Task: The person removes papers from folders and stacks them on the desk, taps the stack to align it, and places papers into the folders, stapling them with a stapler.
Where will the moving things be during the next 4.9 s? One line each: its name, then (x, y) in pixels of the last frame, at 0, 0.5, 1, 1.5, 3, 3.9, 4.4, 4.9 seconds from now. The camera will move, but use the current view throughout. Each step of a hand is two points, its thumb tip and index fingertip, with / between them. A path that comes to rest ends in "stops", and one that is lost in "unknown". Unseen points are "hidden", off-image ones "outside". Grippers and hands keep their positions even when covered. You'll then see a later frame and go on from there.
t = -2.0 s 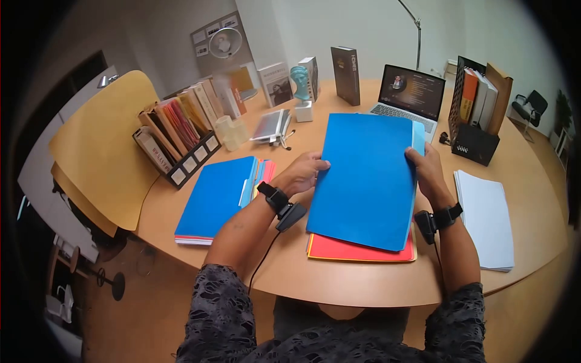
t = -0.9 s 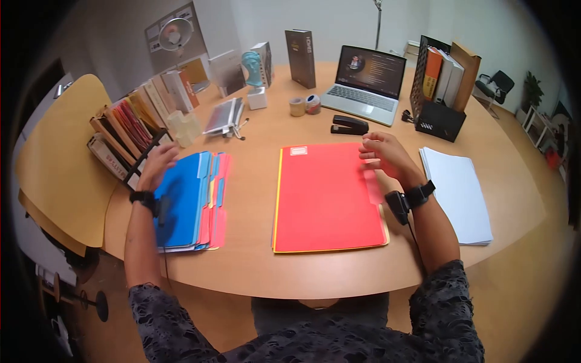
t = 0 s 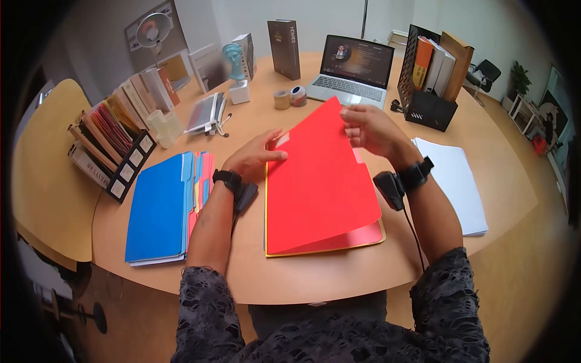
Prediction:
red folder: (320, 186) (309, 201) (273, 190) (274, 190) (271, 193) (252, 191) stops
white paper sheets: (454, 184) (454, 184) (450, 184) (450, 184) (448, 183) (326, 183) (321, 190) (318, 191)
left hand: (289, 155)/(284, 132) (264, 134)/(272, 135) (223, 221)/(232, 211) (218, 215)/(224, 201) (251, 188)/(264, 177) (231, 163)/(247, 154) (237, 154)/(254, 148) (239, 141)/(258, 136)
right hand: (342, 110)/(336, 116) (301, 123)/(296, 128) (422, 190)/(438, 179) (430, 187)/(438, 181) (432, 180)/(438, 181) (362, 159)/(362, 165) (359, 169)/(360, 174) (354, 169)/(357, 175)

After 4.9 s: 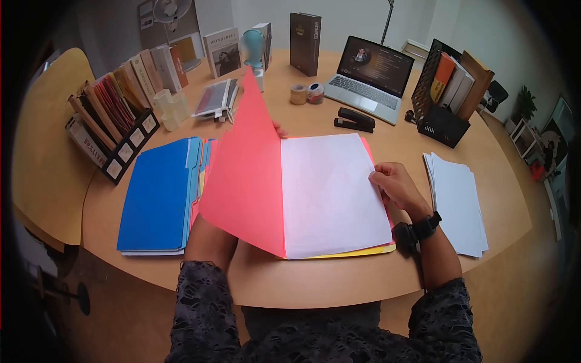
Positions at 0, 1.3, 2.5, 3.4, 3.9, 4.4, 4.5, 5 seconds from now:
red folder: (267, 189) (267, 189) (265, 188) (266, 187) (265, 185) (263, 185) (263, 187) (318, 175)
black stapler: (354, 120) (353, 119) (354, 118) (320, 124) (317, 132) (316, 135) (315, 137) (339, 110)
left hand: (256, 132)/(275, 130) (261, 116)/(273, 118) (262, 109)/(274, 113) (264, 97)/(277, 100) (264, 99)/(276, 102) (267, 117)/(279, 121) (268, 122)/(279, 126) (284, 127)/(289, 121)
right hand: (372, 176)/(374, 183) (363, 127)/(367, 124) (327, 160)/(324, 137) (331, 126)/(320, 119) (324, 135)/(315, 130) (321, 137)/(317, 134) (320, 138)/(316, 134) (342, 115)/(340, 110)

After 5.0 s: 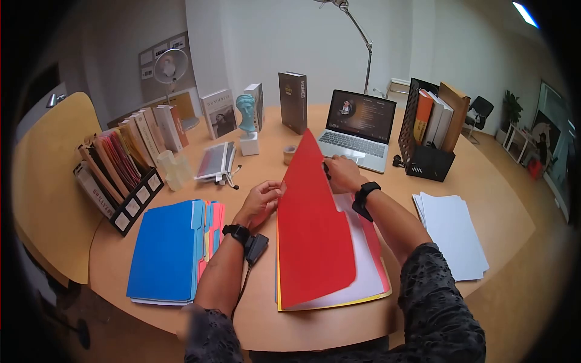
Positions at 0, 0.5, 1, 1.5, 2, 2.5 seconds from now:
red folder: (313, 231) (329, 245) (325, 238) (235, 229) (167, 249) (178, 257)
black stapler: (328, 169) (344, 172) stops
left hand: (279, 191)/(283, 184) (279, 191)/(282, 183) (283, 186)/(286, 179) (189, 215)/(198, 205) (132, 247)/(136, 245) (174, 254)/(166, 225)
right hand: (331, 173)/(329, 168) (359, 163)/(359, 170) (363, 202)/(359, 202) (385, 195)/(378, 201) (372, 205)/(367, 210) (371, 207)/(367, 210)

